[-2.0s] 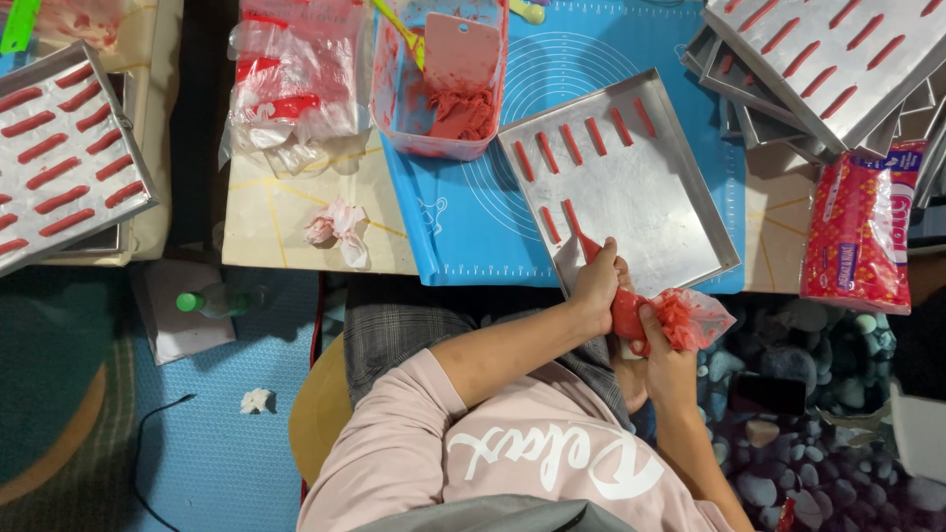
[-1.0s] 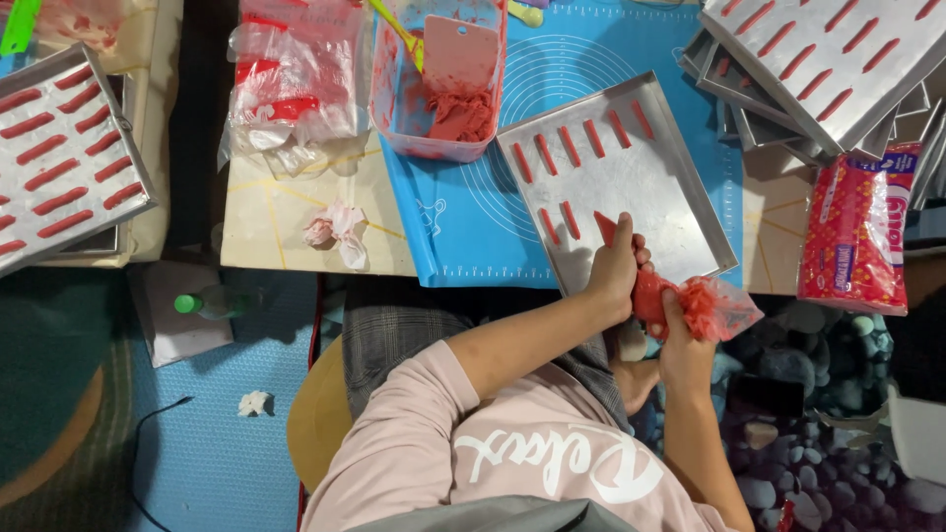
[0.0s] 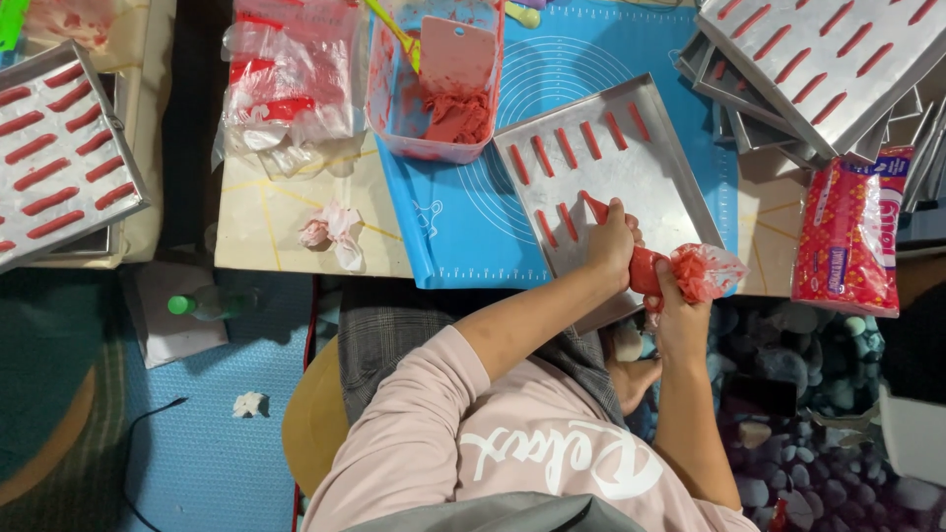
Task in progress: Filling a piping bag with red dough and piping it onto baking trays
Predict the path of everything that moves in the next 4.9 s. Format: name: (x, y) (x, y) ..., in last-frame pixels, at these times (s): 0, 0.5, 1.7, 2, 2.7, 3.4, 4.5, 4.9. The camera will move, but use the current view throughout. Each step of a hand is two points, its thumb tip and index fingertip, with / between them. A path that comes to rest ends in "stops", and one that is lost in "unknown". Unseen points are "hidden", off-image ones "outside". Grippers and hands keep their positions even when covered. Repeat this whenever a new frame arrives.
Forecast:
piping bag of red dough: (649, 270) (654, 280) (656, 299) (657, 302) (653, 303) (677, 297) (672, 255) (674, 258)
left hand: (614, 202)/(628, 225) (622, 210)/(634, 231) (623, 225)/(634, 252) (627, 228)/(638, 253) (625, 229)/(632, 257) (643, 219)/(663, 240) (624, 193)/(640, 207) (628, 196)/(645, 211)
right hand: (664, 262)/(671, 278) (666, 271)/(676, 283) (669, 285)/(672, 306) (673, 289)/(673, 310) (671, 292)/(668, 313) (700, 286)/(706, 305) (692, 241)/(701, 252) (695, 245)/(705, 253)

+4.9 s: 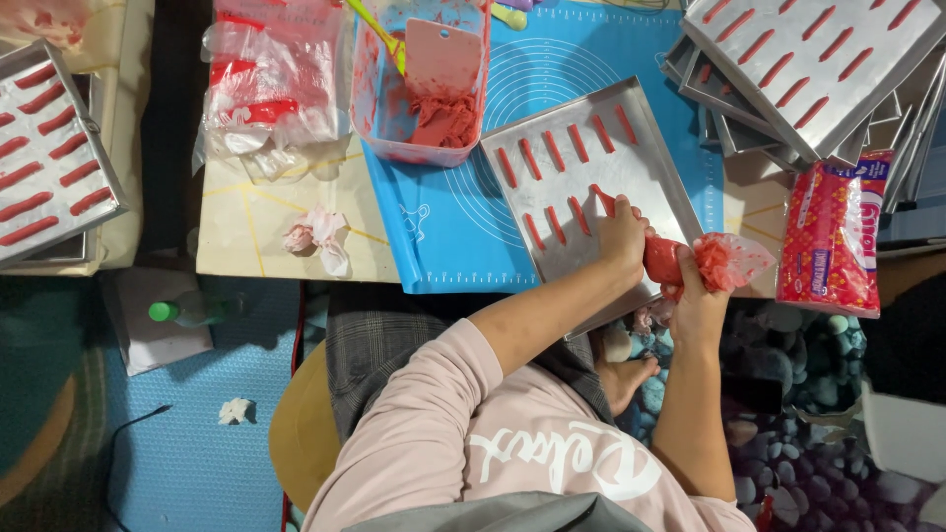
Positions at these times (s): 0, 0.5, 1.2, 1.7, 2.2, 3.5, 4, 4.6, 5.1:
piping bag of red dough: (665, 260) (671, 273) (674, 288) (675, 292) (673, 292) (728, 280) (704, 283) (674, 288) (678, 293)
left hand: (620, 198)/(637, 214) (628, 209)/(645, 224) (634, 221)/(649, 239) (633, 226)/(648, 246) (633, 226)/(648, 245) (698, 324)/(680, 267) (589, 317)/(589, 303) (607, 311)/(599, 306) (636, 294)/(635, 292)
right hand: (687, 248)/(696, 255) (692, 257)/(701, 276) (697, 273)/(704, 293) (695, 276)/(698, 299) (694, 277)/(697, 300) (755, 286)/(735, 294) (734, 286)/(727, 287) (699, 288)/(709, 290) (703, 291)/(713, 296)

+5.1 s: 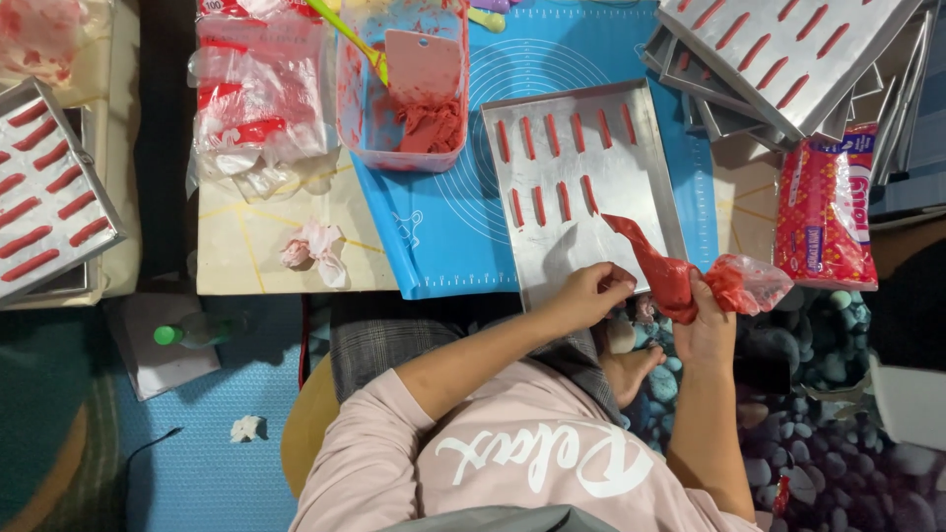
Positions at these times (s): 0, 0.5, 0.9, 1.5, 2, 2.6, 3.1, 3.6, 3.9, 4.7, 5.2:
piping bag of red dough: (673, 282) (663, 281) (661, 290) (526, 272) (417, 283) (402, 233) (406, 236) stops
yellow-green spatula: (352, 37) (352, 37) (352, 37) (352, 37) (352, 37) (383, 6) (669, 144) (676, 198) (671, 199) (654, 202) (640, 133)
left hand: (631, 287)/(630, 284) (634, 286)/(634, 284) (658, 260)/(642, 236) (531, 264)/(472, 204) (405, 256)/(374, 210) (410, 213)/(402, 209) (409, 222)/(400, 219) (409, 228)/(400, 225) stops
right hand: (698, 279)/(707, 284) (684, 275)/(700, 280) (687, 289)/(691, 290) (546, 297)/(550, 277) (464, 105)/(468, 88) outside (710, 122)/(717, 117) (706, 193)/(720, 185) (697, 193)/(708, 182) (671, 199)/(669, 194) (695, 131)/(706, 120)

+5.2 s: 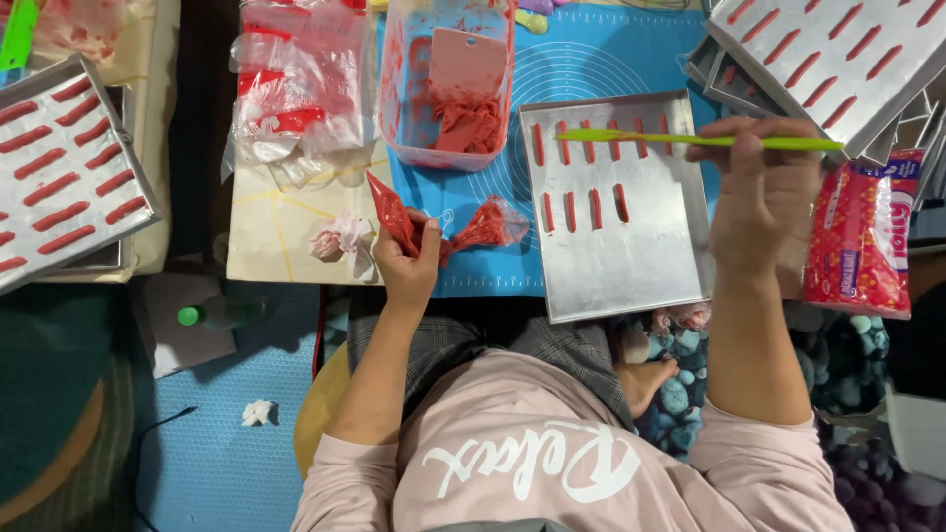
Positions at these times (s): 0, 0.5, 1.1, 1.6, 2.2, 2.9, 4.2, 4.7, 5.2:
yellow-green spatula: (687, 140) (484, 105) (515, 115) (655, 214) (619, 222) (647, 216) (648, 212) (593, 220) (596, 231)
right hand: (746, 142)/(757, 131) (506, 126)/(510, 113) (544, 130)/(541, 131) (682, 207)/(694, 203) (633, 209)/(639, 213) (661, 202)/(668, 206) (663, 198)/(670, 204) (604, 210)/(610, 210) (611, 222)/(615, 220)

